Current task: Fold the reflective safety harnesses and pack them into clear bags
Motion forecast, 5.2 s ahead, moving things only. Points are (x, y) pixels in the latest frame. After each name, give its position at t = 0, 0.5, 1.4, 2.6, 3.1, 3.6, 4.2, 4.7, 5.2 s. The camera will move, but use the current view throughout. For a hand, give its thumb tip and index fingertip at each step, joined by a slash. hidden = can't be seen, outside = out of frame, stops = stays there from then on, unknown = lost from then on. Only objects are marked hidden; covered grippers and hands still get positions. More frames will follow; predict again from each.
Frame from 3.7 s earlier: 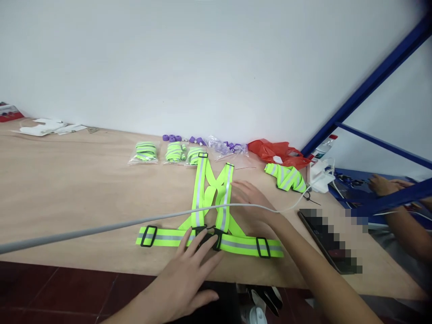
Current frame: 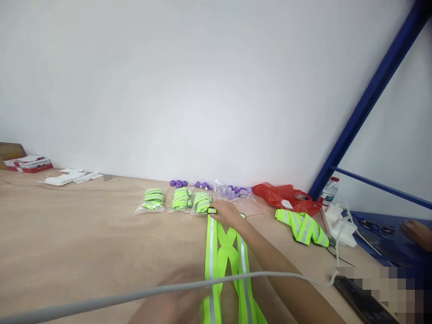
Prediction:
neon yellow reflective harness with black buckle: (227, 283) (228, 286) (228, 285) (234, 296) (234, 318) (229, 317) (226, 315) (226, 313) (227, 311)
right hand: (212, 215)/(209, 209) (217, 215)/(214, 209) (217, 215)/(213, 209) (213, 214)/(210, 208) (260, 274)/(251, 257) outside outside outside outside

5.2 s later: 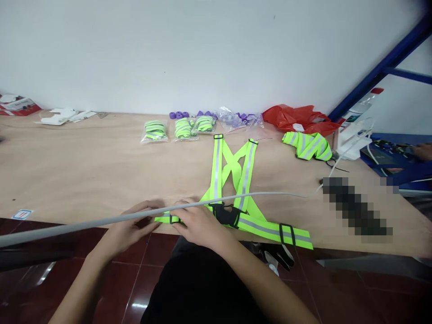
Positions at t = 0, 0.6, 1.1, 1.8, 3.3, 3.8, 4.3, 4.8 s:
left hand: (159, 220)/(163, 215) (172, 237)/(183, 216) (173, 210)/(164, 204) (177, 250)/(175, 218) (224, 231)/(230, 224) (216, 223)/(216, 200) (214, 223)/(219, 203) (211, 227)/(220, 209)
right hand: (172, 223)/(170, 218) (301, 243)/(298, 238) (283, 252)/(285, 231) (265, 246)/(269, 222) (234, 222)/(239, 194) (238, 221)/(244, 193) (244, 222)/(247, 199) (250, 229)/(245, 212)

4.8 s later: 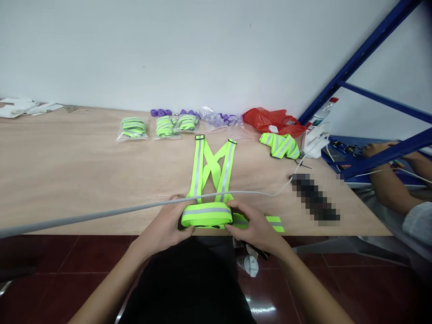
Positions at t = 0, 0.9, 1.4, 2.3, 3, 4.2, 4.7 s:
left hand: (190, 224)/(199, 206) (188, 224)/(199, 203) (192, 224)/(189, 191) (147, 222)/(150, 214) (139, 228)/(148, 213) (134, 231)/(146, 218) (130, 235)/(142, 221)
right hand: (226, 224)/(223, 207) (232, 219)/(222, 200) (209, 217)/(200, 192) (162, 230)/(157, 219) (177, 226)/(167, 216) (188, 229)/(187, 226) (260, 236)/(254, 221)

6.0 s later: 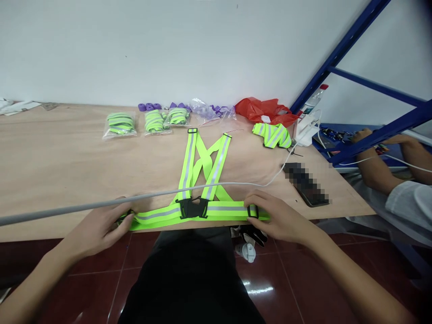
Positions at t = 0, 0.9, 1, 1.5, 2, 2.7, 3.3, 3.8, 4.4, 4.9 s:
left hand: (135, 216)/(135, 219) (127, 213)/(123, 214) (126, 215)/(122, 217) (119, 217)/(112, 218) (119, 215)/(109, 217) (129, 216)/(142, 196) (121, 220)/(133, 199) unknown
right hand: (250, 215)/(245, 212) (248, 212)/(245, 210) (248, 214)/(246, 211) (253, 217)/(248, 213) (257, 214)/(247, 209) (258, 211)/(249, 198) (262, 211)/(252, 200) (265, 213)/(255, 202) (260, 211)/(249, 194) (256, 216)/(254, 198)

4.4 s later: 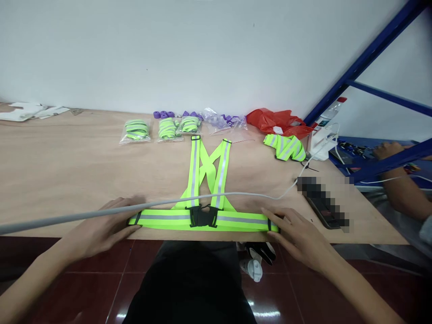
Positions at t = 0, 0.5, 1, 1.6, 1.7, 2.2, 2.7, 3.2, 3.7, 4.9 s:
neon yellow reflective harness with black buckle: (205, 200) (205, 200) (207, 199) (214, 204) (212, 202) (212, 206) (210, 200) (211, 202) stops
left hand: (138, 225)/(151, 203) (140, 230)/(150, 209) (192, 246)/(206, 229) (196, 156)/(202, 155) (201, 136)/(206, 137) (223, 142)/(224, 143) (239, 239)/(253, 226) (235, 242)/(254, 233) (233, 241)/(250, 240) (237, 245)/(250, 244)
right hand: (272, 229)/(260, 209) (267, 234)/(266, 214) (214, 160)/(211, 150) (225, 142)/(224, 141) (225, 143)/(224, 142) (228, 140)/(223, 136) (228, 139)/(223, 137) (229, 138)/(225, 137) (229, 138)/(225, 135) (220, 138)/(219, 140)

